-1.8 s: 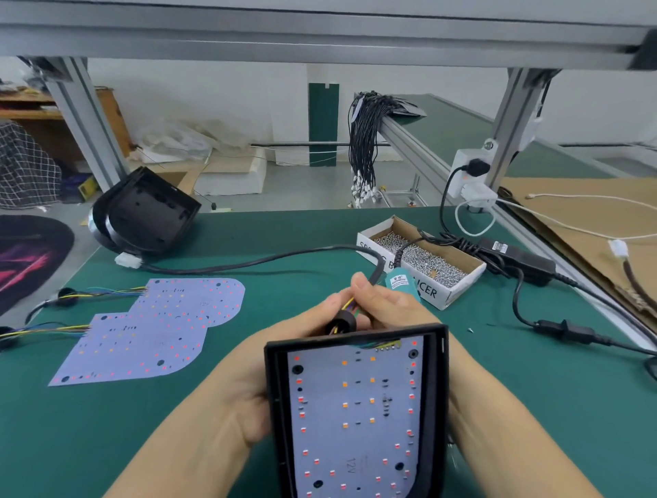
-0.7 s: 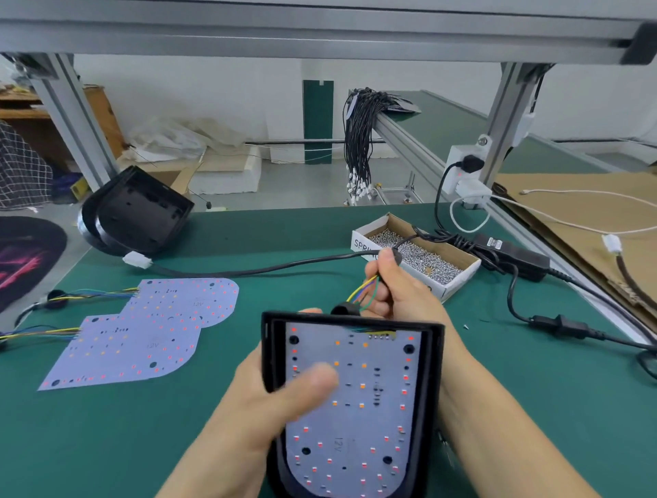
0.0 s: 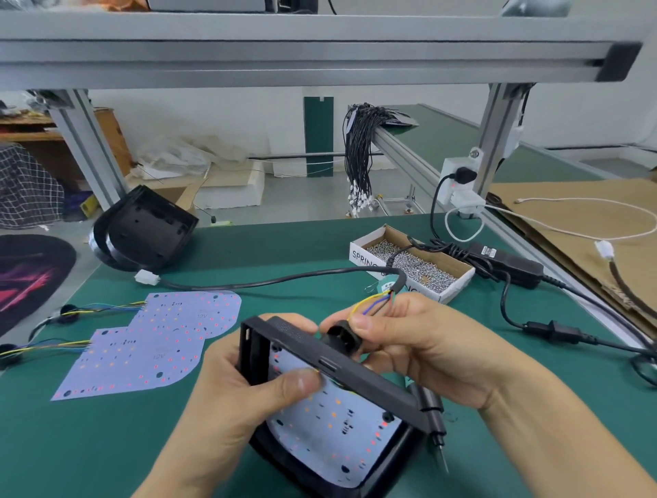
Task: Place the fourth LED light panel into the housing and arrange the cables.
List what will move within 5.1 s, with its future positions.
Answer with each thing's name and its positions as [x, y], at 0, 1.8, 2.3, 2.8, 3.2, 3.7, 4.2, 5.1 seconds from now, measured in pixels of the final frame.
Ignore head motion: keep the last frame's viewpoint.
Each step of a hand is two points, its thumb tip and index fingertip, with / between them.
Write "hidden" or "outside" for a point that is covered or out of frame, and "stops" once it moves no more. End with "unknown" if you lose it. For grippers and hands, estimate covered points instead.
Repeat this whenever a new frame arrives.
black lamp housing with LED panel: [334, 411] [249, 386] [270, 394] [310, 397] [314, 397] [316, 383] [327, 385] [324, 380]
black lamp cable with white connector: [282, 279] [247, 282] [250, 283] [262, 281] [261, 286] [254, 287] [201, 273] [201, 273]
teal electric screwdriver: [421, 385] [421, 385] [421, 385] [421, 385] [421, 385] [421, 385] [421, 385] [411, 339]
right hand: [348, 323]/[318, 331] [270, 307]/[273, 311] [284, 313]/[265, 313] [329, 336]/[306, 331] [336, 347]/[316, 333] [337, 288]/[308, 305] [337, 325]/[320, 315] [400, 358]/[424, 355]

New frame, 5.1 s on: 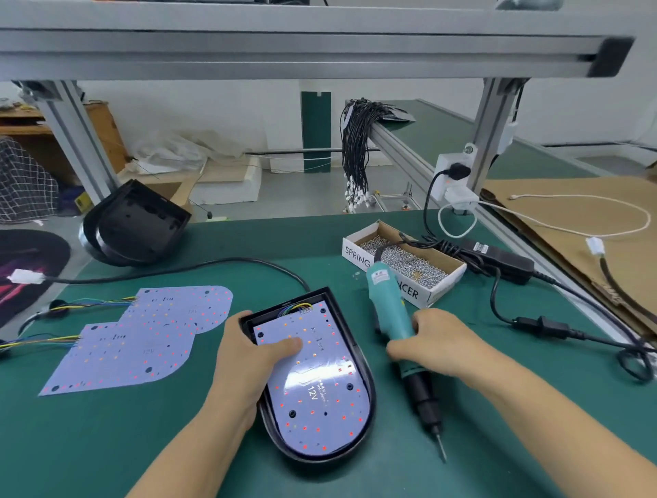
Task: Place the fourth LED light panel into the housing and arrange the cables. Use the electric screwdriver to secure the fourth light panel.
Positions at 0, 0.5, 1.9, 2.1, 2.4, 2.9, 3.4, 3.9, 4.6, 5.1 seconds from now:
black lamp housing with LED panel: [311, 375] [337, 353] stops
teal electric screwdriver: [400, 334] [563, 243] [616, 230] [566, 224] [509, 237] [500, 241] [505, 244] [494, 257] [485, 269] [478, 278]
small silver screw: hidden hidden hidden [342, 293] [341, 330] [341, 336] [341, 336] [339, 330] [334, 325] [332, 324]
left hand: [301, 345]/[275, 318] [324, 321]/[275, 278] [389, 263]/[393, 258] [343, 300]/[350, 295] [343, 345]/[351, 336] [344, 351]/[352, 342] [343, 353]/[351, 341] [337, 339]/[342, 326] [337, 343]/[340, 322] [329, 334]/[332, 322]
right hand: [389, 353]/[413, 350] [537, 228]/[541, 229] [551, 222]/[576, 237] [510, 211]/[535, 231] [458, 215]/[487, 239] [441, 219]/[469, 242] [444, 220]/[476, 246] [436, 227]/[467, 256] [436, 237]/[459, 265] [430, 244]/[450, 269]

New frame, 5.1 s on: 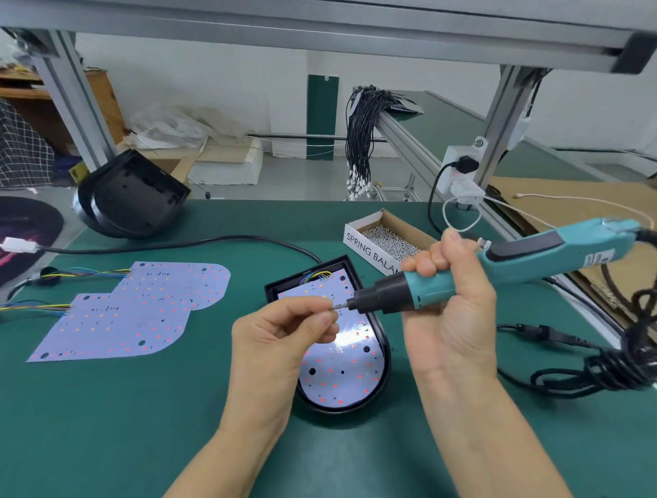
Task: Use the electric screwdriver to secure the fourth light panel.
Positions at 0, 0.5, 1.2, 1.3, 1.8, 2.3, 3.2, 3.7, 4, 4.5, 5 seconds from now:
black lamp housing with LED panel: [334, 337] [334, 337] [334, 337] [334, 337] [334, 337] [334, 337] [343, 331] [344, 330] [338, 333] [346, 326] [366, 327]
teal electric screwdriver: [493, 267] [495, 262] [498, 257] [498, 257] [495, 258] [495, 263] [487, 289] [470, 285] [496, 282] [530, 284] [566, 287]
small silver screw: [335, 307] [333, 310] [335, 312] [335, 312] [338, 306] [336, 303] [360, 362] [353, 365] hidden hidden hidden
left hand: [331, 317]/[335, 304] [340, 325]/[339, 308] [333, 322]/[349, 308] [334, 322]/[350, 308] [335, 318]/[347, 308] [338, 310]/[343, 288] [342, 338]/[300, 319] [345, 339]/[302, 316] [315, 322]/[307, 300] [383, 383]/[392, 387] [380, 378]/[377, 395]
right hand: [442, 230]/[461, 257] [453, 227]/[470, 250] [451, 223]/[473, 252] [451, 223]/[474, 253] [442, 223]/[468, 255] [452, 224]/[470, 251] [428, 273]/[456, 296] [407, 279]/[434, 295] [435, 270]/[460, 291] [464, 267]/[491, 293] [499, 262]/[532, 296]

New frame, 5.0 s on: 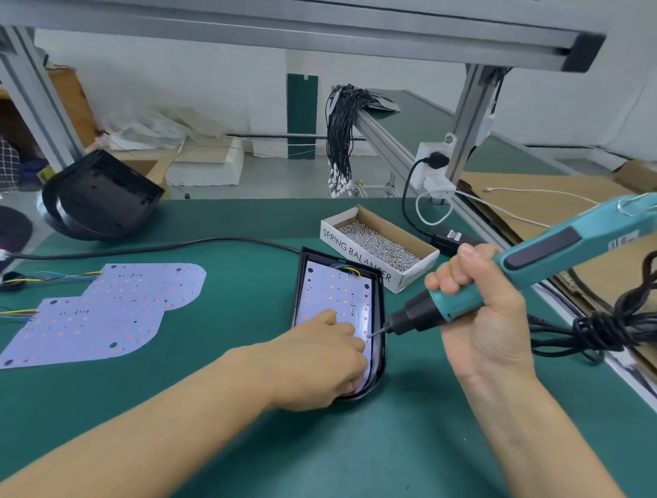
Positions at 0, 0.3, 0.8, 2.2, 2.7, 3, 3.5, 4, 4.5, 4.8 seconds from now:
black lamp housing with LED panel: [339, 318] [344, 321] [341, 325] [284, 316] stops
teal electric screwdriver: [513, 270] [536, 271] [544, 270] [546, 254] [534, 238] [475, 222] [459, 233] [453, 239] [446, 245] [446, 256]
small silver screw: hidden hidden hidden hidden hidden [287, 287] [296, 312] [295, 313] [301, 308] [298, 307]
left hand: [353, 367]/[350, 384] [346, 379]/[347, 391] [348, 382]/[349, 393] [381, 246]/[387, 255] [346, 240]/[356, 233] [288, 298]/[294, 290] [299, 332]/[306, 316] [305, 326]/[298, 309] [296, 314]/[304, 304] [299, 314]/[304, 299]
right hand: [455, 250]/[484, 279] [471, 252]/[500, 281] [477, 253]/[504, 276] [498, 242]/[517, 258] [495, 219]/[515, 239] [430, 204]/[456, 225] [407, 210]/[436, 233] [398, 218]/[426, 236] [444, 231]/[419, 244] [413, 221]/[419, 246]

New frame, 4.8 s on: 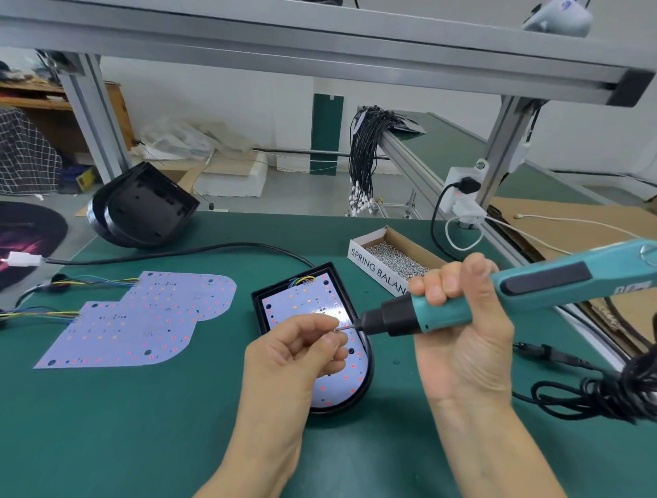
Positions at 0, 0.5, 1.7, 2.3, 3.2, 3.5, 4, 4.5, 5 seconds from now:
black lamp housing with LED panel: [315, 335] [315, 335] [328, 349] [331, 346] [307, 331] [338, 342] [372, 327] [433, 324] [453, 283]
black lamp cable with white connector: [177, 252] [177, 252] [177, 252] [177, 252] [177, 252] [177, 252] [177, 252] [226, 266] [318, 219]
teal electric screwdriver: [503, 293] [512, 281] [453, 241] [422, 219] [427, 323] [422, 368] [401, 339] stops
small silver screw: [337, 330] [347, 317] [352, 302] [351, 298] hidden hidden hidden hidden hidden
left hand: [336, 337]/[344, 322] [296, 314]/[253, 296] [324, 323]/[316, 314] [336, 319]/[311, 314] [308, 303]/[299, 287] [341, 313]/[325, 282] [309, 242]/[332, 260] [232, 256]/[243, 257] [417, 199]/[435, 174]
right hand: [473, 256]/[470, 278] [470, 244]/[483, 277] [399, 233]/[418, 251] [382, 221]/[390, 242] [401, 315]/[415, 321] [389, 340]/[411, 348] [394, 329]/[383, 303] [458, 319]/[444, 301] [494, 277]/[473, 284]

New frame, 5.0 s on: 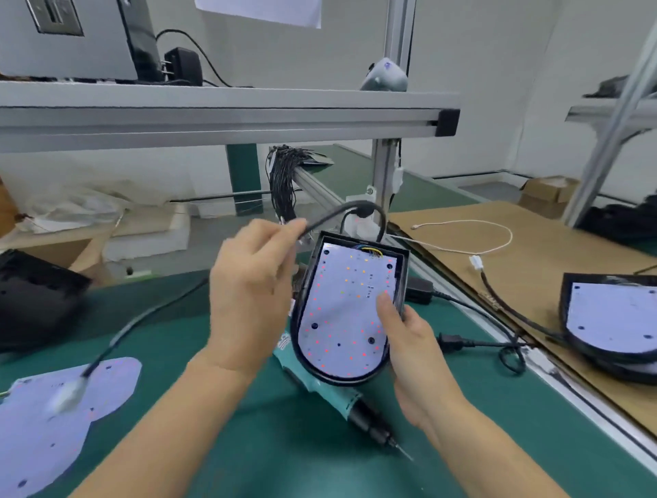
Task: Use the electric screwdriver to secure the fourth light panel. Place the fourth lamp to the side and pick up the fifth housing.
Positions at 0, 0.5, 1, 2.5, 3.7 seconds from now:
black lamp housing with LED panel: [349, 308] [534, 254] outside [602, 270] hidden
black lamp cable with white connector: [210, 277] [457, 300] [563, 314] [528, 308] hidden
left hand: [283, 247]/[295, 221] [497, 303]/[534, 287] [571, 319]/[626, 290] [520, 332]/[512, 293] [33, 342]/[46, 315]
right hand: [374, 297]/[363, 306] [559, 267]/[534, 279] outside [537, 296]/[554, 267] [185, 409]/[198, 358]

